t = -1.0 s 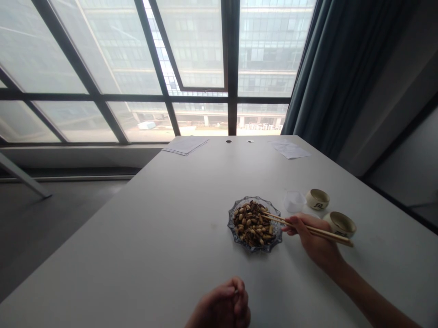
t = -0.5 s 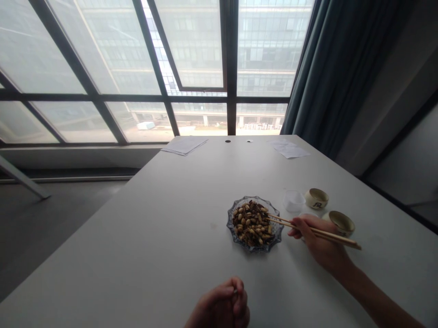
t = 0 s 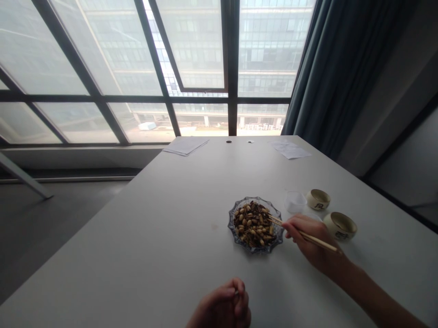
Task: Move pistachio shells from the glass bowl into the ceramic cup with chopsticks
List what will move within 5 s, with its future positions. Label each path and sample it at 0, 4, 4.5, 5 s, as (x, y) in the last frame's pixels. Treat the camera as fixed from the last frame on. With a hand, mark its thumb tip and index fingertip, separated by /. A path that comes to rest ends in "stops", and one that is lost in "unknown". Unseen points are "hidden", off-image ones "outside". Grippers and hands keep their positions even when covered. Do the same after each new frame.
pair of wooden chopsticks: (302, 234) (434, 280) (361, 254) (292, 227)
right hand: (284, 225)/(288, 239) (424, 253)/(406, 255) (341, 233)/(324, 234) (278, 220)/(273, 229)

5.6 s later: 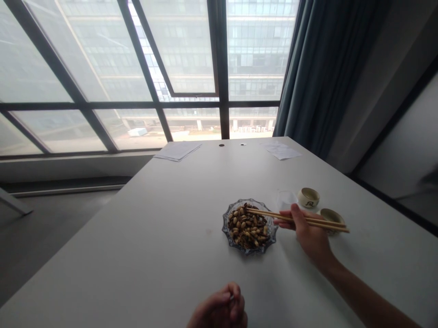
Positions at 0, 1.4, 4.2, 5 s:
pair of wooden chopsticks: (298, 220) (405, 252) (396, 246) (303, 232)
right hand: (290, 205)/(282, 214) (414, 241)/(393, 242) (398, 232)/(379, 234) (291, 217)/(284, 225)

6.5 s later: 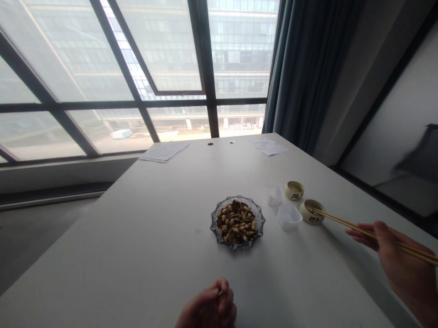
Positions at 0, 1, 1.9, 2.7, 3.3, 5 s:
pair of wooden chopsticks: (374, 236) (366, 237) (275, 207) (275, 206) (280, 214) hidden
right hand: (372, 224)/(362, 226) (359, 223)/(348, 223) (259, 213)/(263, 221) (258, 209)/(266, 220) (264, 215)/(271, 227) unknown

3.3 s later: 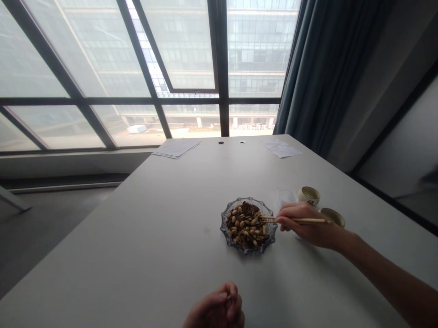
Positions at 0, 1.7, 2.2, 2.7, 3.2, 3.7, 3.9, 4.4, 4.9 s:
pair of wooden chopsticks: (294, 220) hidden (398, 242) (299, 228) (293, 225) (346, 229) (393, 231) (406, 257) hidden
pistachio shell: hidden hidden hidden hidden hidden (274, 207) (319, 198) (334, 219) hidden

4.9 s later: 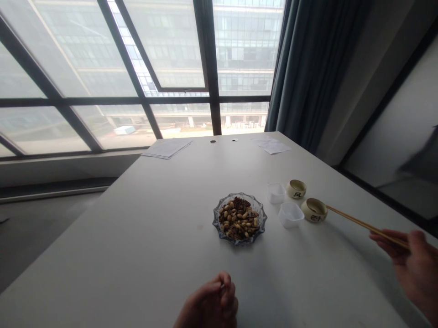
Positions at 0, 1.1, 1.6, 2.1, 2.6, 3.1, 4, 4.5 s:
pair of wooden chopsticks: hidden (277, 217) (294, 210) (378, 224) (387, 242) (371, 232) (281, 215) (282, 222)
pistachio shell: hidden hidden (244, 204) (315, 199) hidden hidden hidden hidden
left hand: (220, 284)/(226, 286) (221, 291)/(227, 294) (221, 291)/(226, 296) (221, 286)/(225, 291) (218, 287)/(224, 290) (219, 287)/(224, 290) (219, 288)/(226, 292) (220, 289)/(225, 294)

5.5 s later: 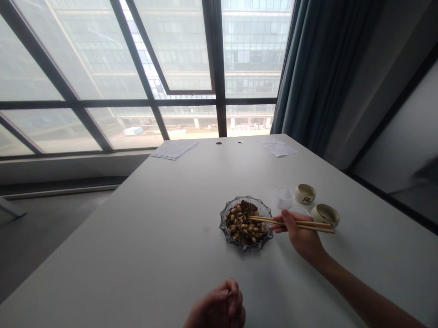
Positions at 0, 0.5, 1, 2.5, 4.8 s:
pair of wooden chopsticks: (292, 224) (290, 224) (303, 226) (368, 226) (328, 223)
right hand: (280, 212)/(274, 218) (279, 211)/(273, 219) (290, 214)/(282, 220) (360, 207)/(346, 213) (321, 206)/(307, 213)

